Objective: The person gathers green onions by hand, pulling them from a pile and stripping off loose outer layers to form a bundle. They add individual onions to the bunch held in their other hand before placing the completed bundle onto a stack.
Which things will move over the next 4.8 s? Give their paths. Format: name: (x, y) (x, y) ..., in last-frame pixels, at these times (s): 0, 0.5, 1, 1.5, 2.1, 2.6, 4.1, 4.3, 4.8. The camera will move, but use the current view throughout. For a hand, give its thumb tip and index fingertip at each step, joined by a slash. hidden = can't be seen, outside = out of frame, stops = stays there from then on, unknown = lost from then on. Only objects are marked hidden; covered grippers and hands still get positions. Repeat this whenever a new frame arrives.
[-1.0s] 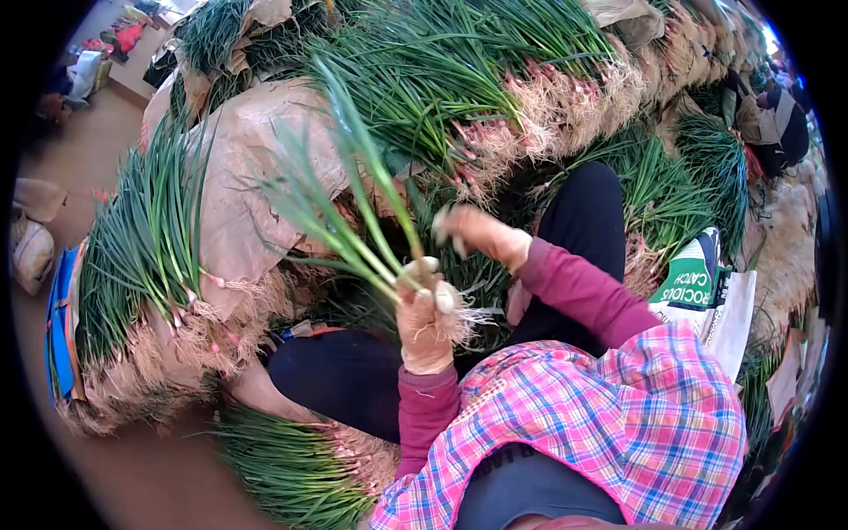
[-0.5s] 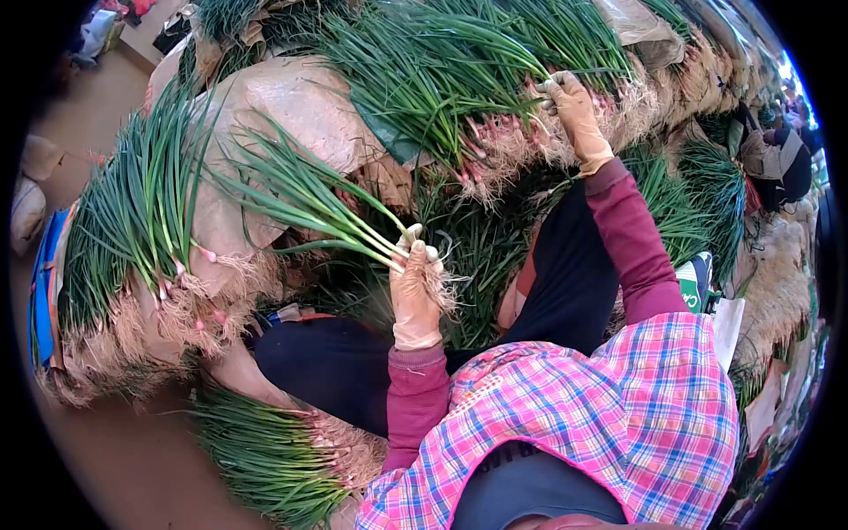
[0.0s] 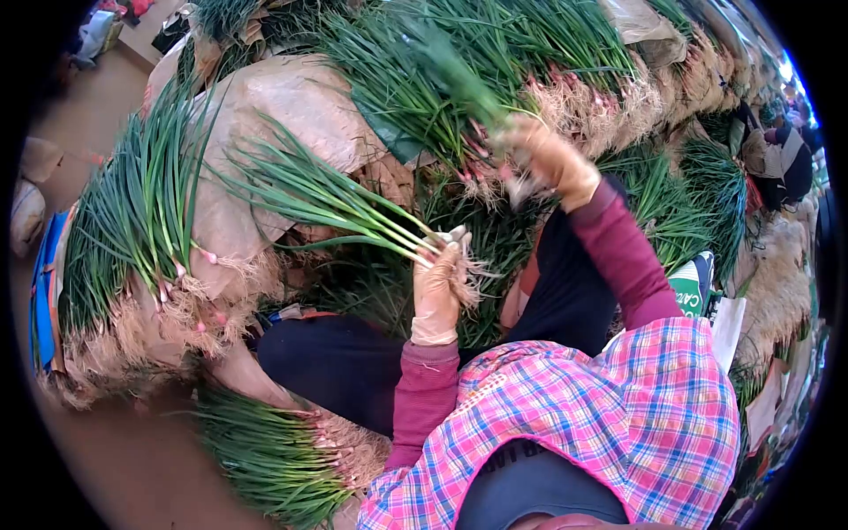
bunch of peeled green onions: (355, 216) (353, 230) (325, 236) (315, 247) (309, 255) (353, 230) (364, 216) (369, 219) (354, 219)
handful of thin green onions: (470, 90) (464, 102) (437, 150) (641, 221) hidden hidden hidden hidden hidden
single green onion: hidden hidden hidden (454, 236) (454, 236) (436, 186) (420, 177) (427, 175) (389, 183)
left hand: (453, 241)/(447, 230) (438, 258)/(426, 251) (410, 250)/(400, 243) (382, 258)/(367, 248) (380, 269)/(361, 253) (438, 255)/(430, 246) (441, 248)/(442, 242) (440, 243)/(440, 236) (423, 247)/(425, 243)
right hand: (497, 139)/(492, 131) (467, 164)/(465, 150) (491, 184)/(487, 172) (644, 221)/(648, 210) (449, 265)/(450, 257) (439, 229)/(441, 232) (435, 202)/(431, 206) (444, 200)/(441, 207) (478, 246)/(475, 241)

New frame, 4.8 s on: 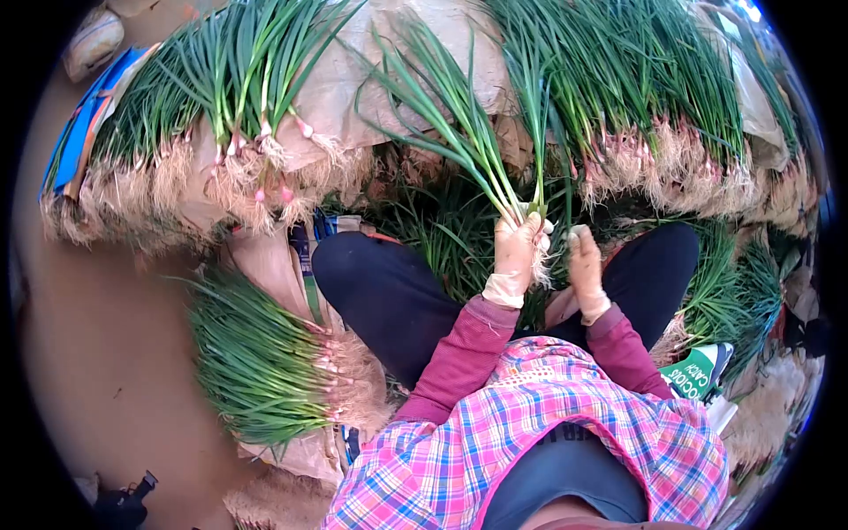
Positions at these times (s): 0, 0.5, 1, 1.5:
bunch of peeled green onions: (480, 156) (478, 131) (492, 163) (497, 151)
loose green onion leaf: (568, 196) (404, 194) (616, 160) hidden
left hand: (533, 212)/(536, 209) (503, 211)/(514, 197) (526, 215)/(532, 219) (527, 212)/(545, 219)
right hand: (568, 237)/(567, 230) (491, 188)/(493, 177) (571, 190)/(564, 192) (521, 184)/(493, 175)

